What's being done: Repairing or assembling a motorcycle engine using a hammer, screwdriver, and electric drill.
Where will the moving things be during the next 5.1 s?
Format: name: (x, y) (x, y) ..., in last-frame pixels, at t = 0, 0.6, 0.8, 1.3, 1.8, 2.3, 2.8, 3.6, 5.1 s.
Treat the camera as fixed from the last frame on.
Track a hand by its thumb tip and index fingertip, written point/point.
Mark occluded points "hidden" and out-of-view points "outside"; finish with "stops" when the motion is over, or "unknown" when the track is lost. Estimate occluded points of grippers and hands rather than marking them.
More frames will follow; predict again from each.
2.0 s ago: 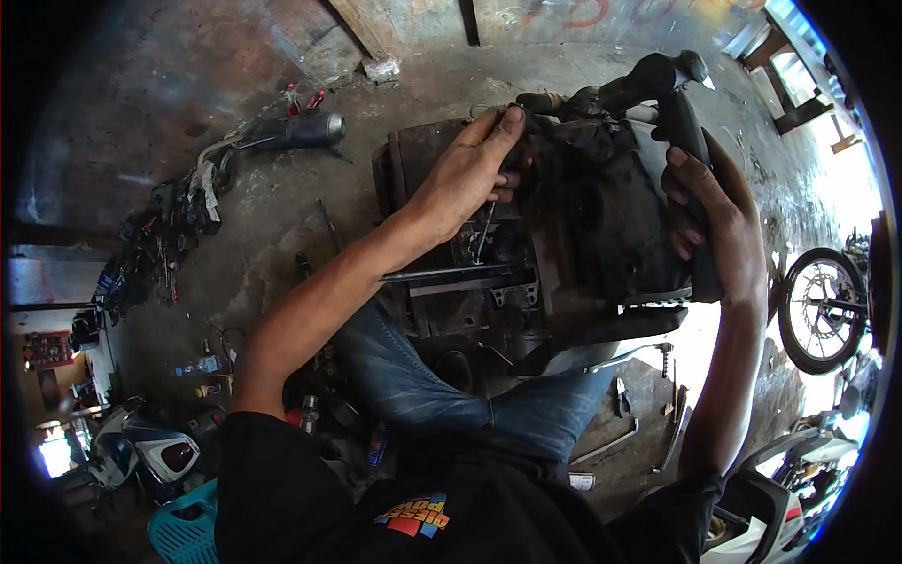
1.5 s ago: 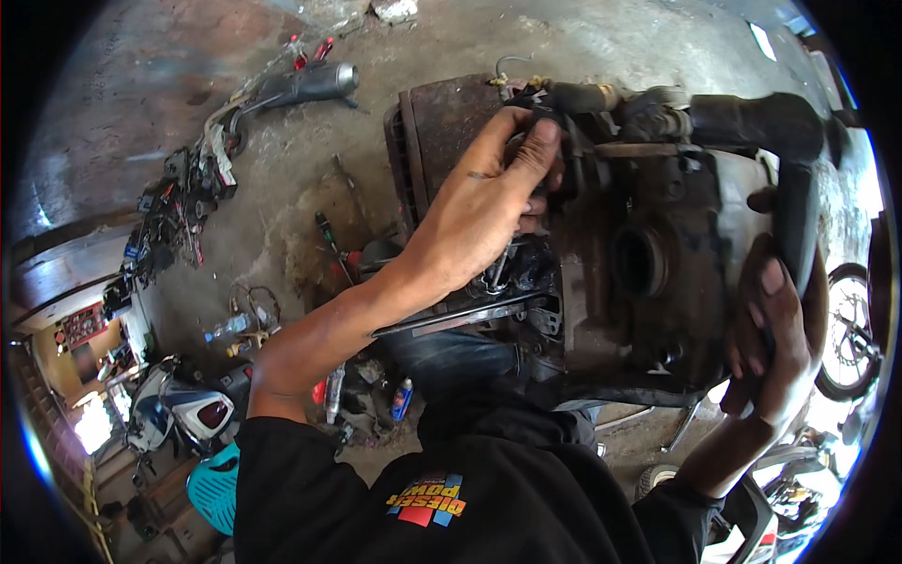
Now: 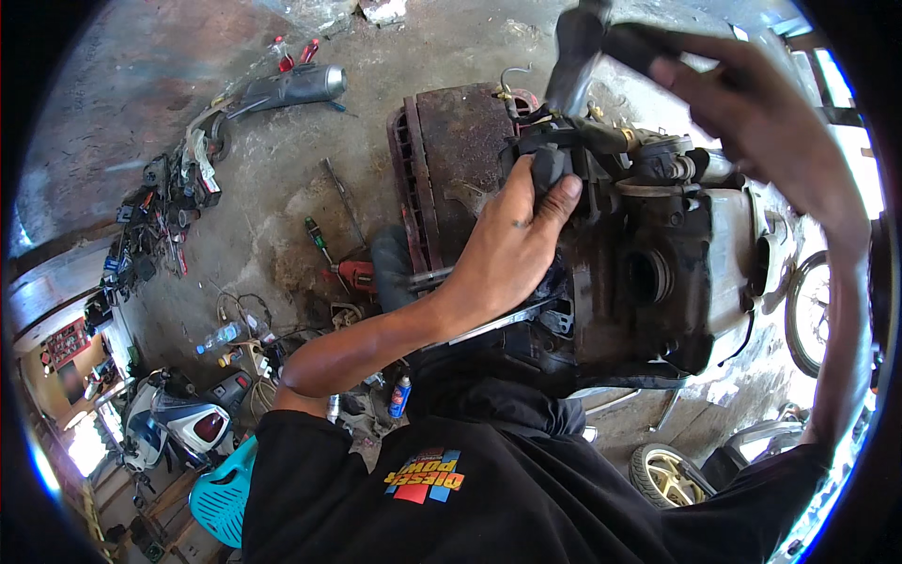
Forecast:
ball-peen hammer with black handle: (637, 48) (814, 78) (642, 69) (690, 3) (789, 64) (811, 59) (785, 86) (797, 193) (773, 221)
screwdriver with black handle: (544, 183) (542, 177) (538, 179) (547, 177) (549, 181) (544, 177) (543, 181) (531, 180) (609, 252)
left hand: (568, 175)/(557, 182) (576, 181)/(562, 181) (567, 176)/(553, 176) (580, 180)/(564, 172) (578, 190)/(559, 186) (572, 187)/(555, 186) (575, 190)/(555, 189) (557, 168)/(552, 188) (622, 177)/(568, 278)

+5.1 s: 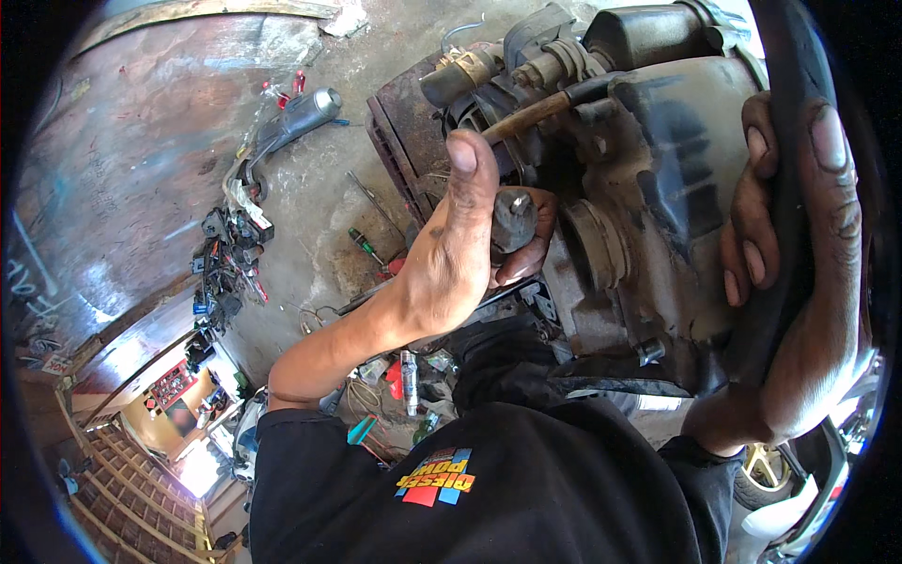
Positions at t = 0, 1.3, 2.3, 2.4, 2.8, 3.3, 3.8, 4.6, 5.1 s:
ball-peen hammer with black handle: (798, 99) (785, 76) (646, 144) hidden hidden (860, 259) (851, 276) hidden (753, 229)
screwdriver with black handle: (510, 228) (528, 202) (522, 203) (507, 198) (456, 198) (436, 201) (469, 201) (526, 200) (534, 197)
left hand: (433, 137)/(499, 265) (497, 127)/(547, 232) (479, 143)/(537, 225) (461, 128)/(527, 226) (371, 120)/(483, 210) (332, 138)/(459, 219) (389, 132)/(484, 220) (498, 143)/(532, 203) (493, 156)/(518, 232)
right hand: (833, 159)/(783, 126) (812, 139)/(799, 113) (750, 243)/(761, 83) unknown

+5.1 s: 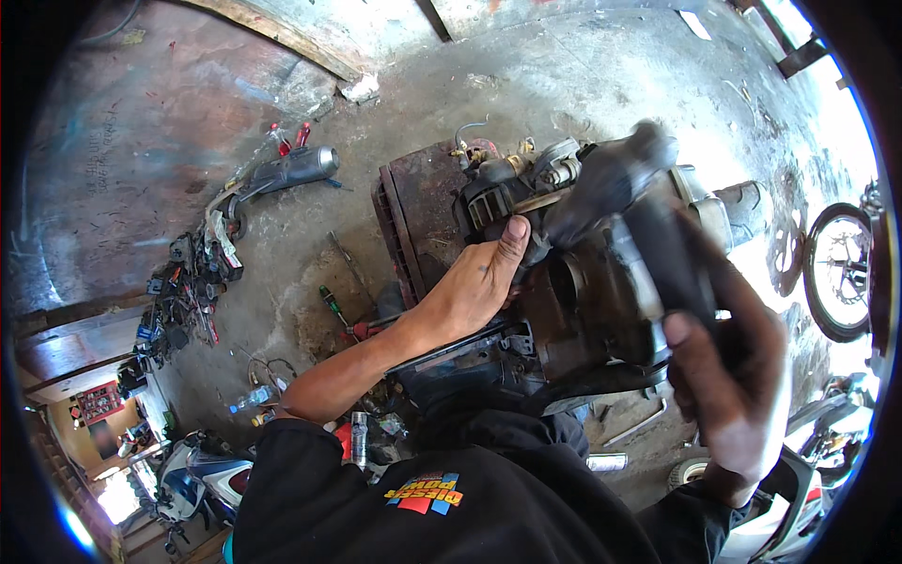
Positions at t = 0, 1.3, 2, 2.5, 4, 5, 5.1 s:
ball-peen hammer with black handle: (655, 237) (743, 404) (535, 355) (558, 326) (570, 345) (575, 360) (604, 375)
screwdriver with black handle: (530, 254) (392, 297) (415, 253) (422, 254) (420, 247) (418, 236) (418, 235)
left hand: (514, 221)/(510, 283) (410, 326)/(383, 311) (450, 265)/(419, 268) (459, 267)/(430, 262) (449, 260)/(421, 246) (445, 249)/(411, 231) (445, 248)/(409, 230)
right hand: (654, 334)/(667, 225) (717, 450)/(710, 403) (533, 388)/(563, 331) (541, 374)/(569, 323) (555, 395)/(601, 339) (548, 416)/(599, 354) (571, 433)/(626, 366)

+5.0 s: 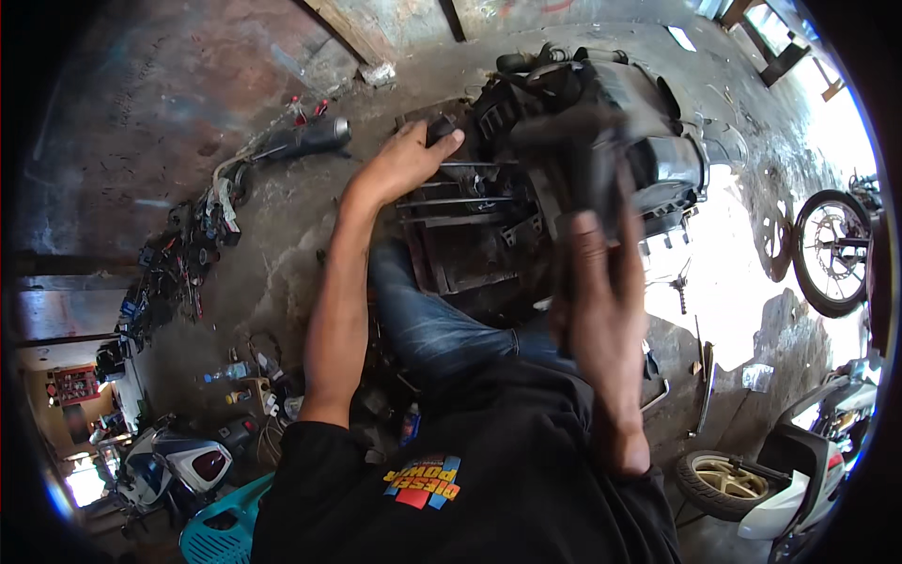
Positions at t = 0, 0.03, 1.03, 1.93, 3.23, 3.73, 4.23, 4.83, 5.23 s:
ball-peen hammer with black handle: (592, 172) (622, 165) (687, 151) (656, 353) (666, 362) (658, 350) (651, 412) (619, 384) (625, 414)
screwdriver with black handle: (438, 133) (438, 132) (430, 128) (411, 120) (503, 276) (500, 278) (518, 266) stops
left hand: (465, 133)/(430, 140) (464, 133)/(428, 139) (457, 128)/(420, 129) (444, 121)/(411, 125) (562, 285)/(519, 290) (548, 275)/(519, 284) (571, 256)/(544, 273) (571, 246)/(549, 264) (562, 239)/(540, 268)
right hand: (576, 234)/(612, 179) (606, 230)/(639, 176) (660, 220)/(656, 196) (629, 382)/(630, 349) (651, 377)/(651, 361) (640, 371)/(641, 355) (621, 403)/(642, 384) (573, 393)/(583, 377) (587, 414)/(581, 399)

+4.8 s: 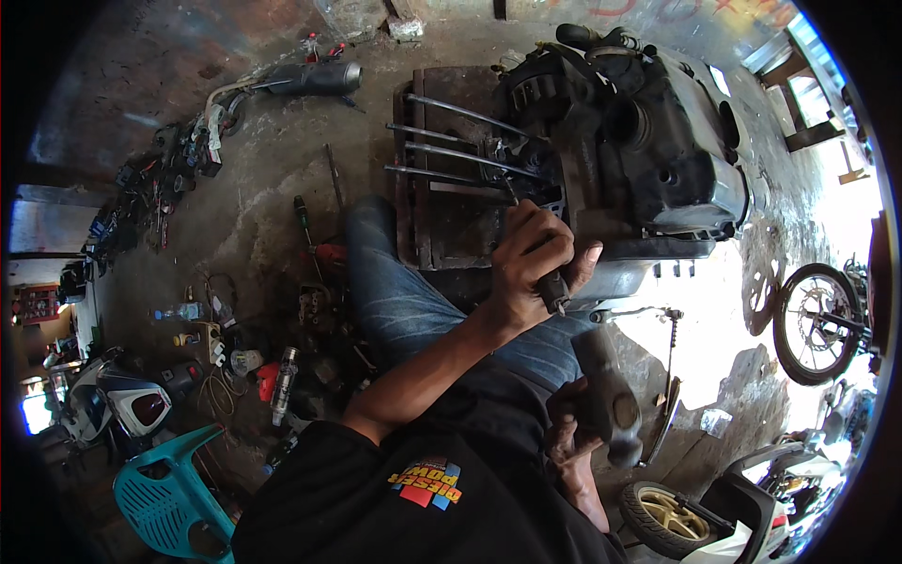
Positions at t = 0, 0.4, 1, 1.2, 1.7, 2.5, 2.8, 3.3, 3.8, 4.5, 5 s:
ball-peen hammer with black handle: (599, 406) (600, 439) (606, 440) (617, 419) (662, 395) hidden hidden hidden hidden hidden hidden
screwdriver with black handle: (537, 251) (535, 250) (520, 281) (501, 288) (492, 268) (497, 277) (460, 301) (413, 334) (436, 326) (446, 243) (365, 259)
left hand: (593, 248)/(565, 262) (587, 238)/(554, 264) (568, 285)/(531, 298) (553, 321)/(518, 318) (538, 312)/(508, 297) (551, 318)/(522, 310) (534, 362)/(485, 350) (458, 377)/(432, 364) (483, 371)/(455, 357) (501, 375)/(473, 325) (399, 341)/(382, 311)
right hand: (548, 406)/(561, 391) (560, 432)/(556, 414) (601, 419)/(603, 409) (605, 416)/(596, 393) (649, 389)/(643, 388) (604, 401)/(591, 410) (596, 390)/(583, 403) (576, 385)/(565, 397) (577, 388)/(564, 401) (575, 390)/(561, 404) (571, 390)/(557, 399)

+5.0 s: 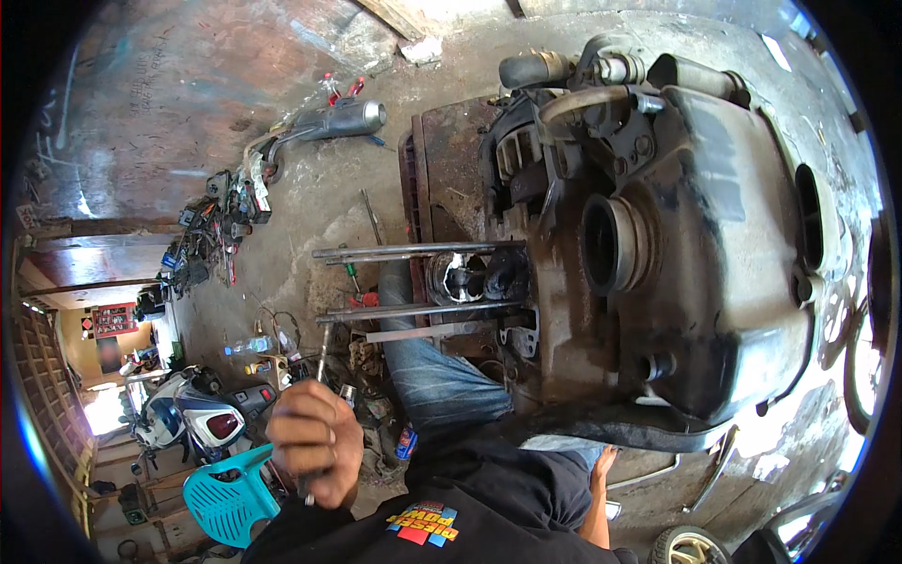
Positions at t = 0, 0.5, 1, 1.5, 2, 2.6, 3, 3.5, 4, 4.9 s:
ball-peen hammer with black handle: hidden hidden hidden hidden hidden (645, 433) (653, 469) outside (623, 454) (656, 499)
screwdriver with black handle: (314, 416) (414, 365) (415, 368) (415, 368) (412, 357) (509, 402) (516, 343) (541, 321) (535, 324) (546, 326)
left hand: (326, 495)/(336, 452) (429, 358)/(415, 347) (431, 358)/(408, 344) (432, 360)/(408, 343) (429, 349)/(415, 349) (574, 458)/(533, 444) (590, 366)/(553, 355) (599, 319)/(563, 320) (590, 321)/(558, 324) (597, 303)/(559, 327)
right hand: (619, 437)/(606, 441) (623, 437)/(607, 444) (625, 439)/(609, 448) (615, 437)/(598, 448) (611, 430)/(597, 445) (632, 437)/(631, 442) (645, 466)/(646, 464) (642, 540)/(672, 518) (561, 481)/(604, 461) (581, 517)/(601, 495)

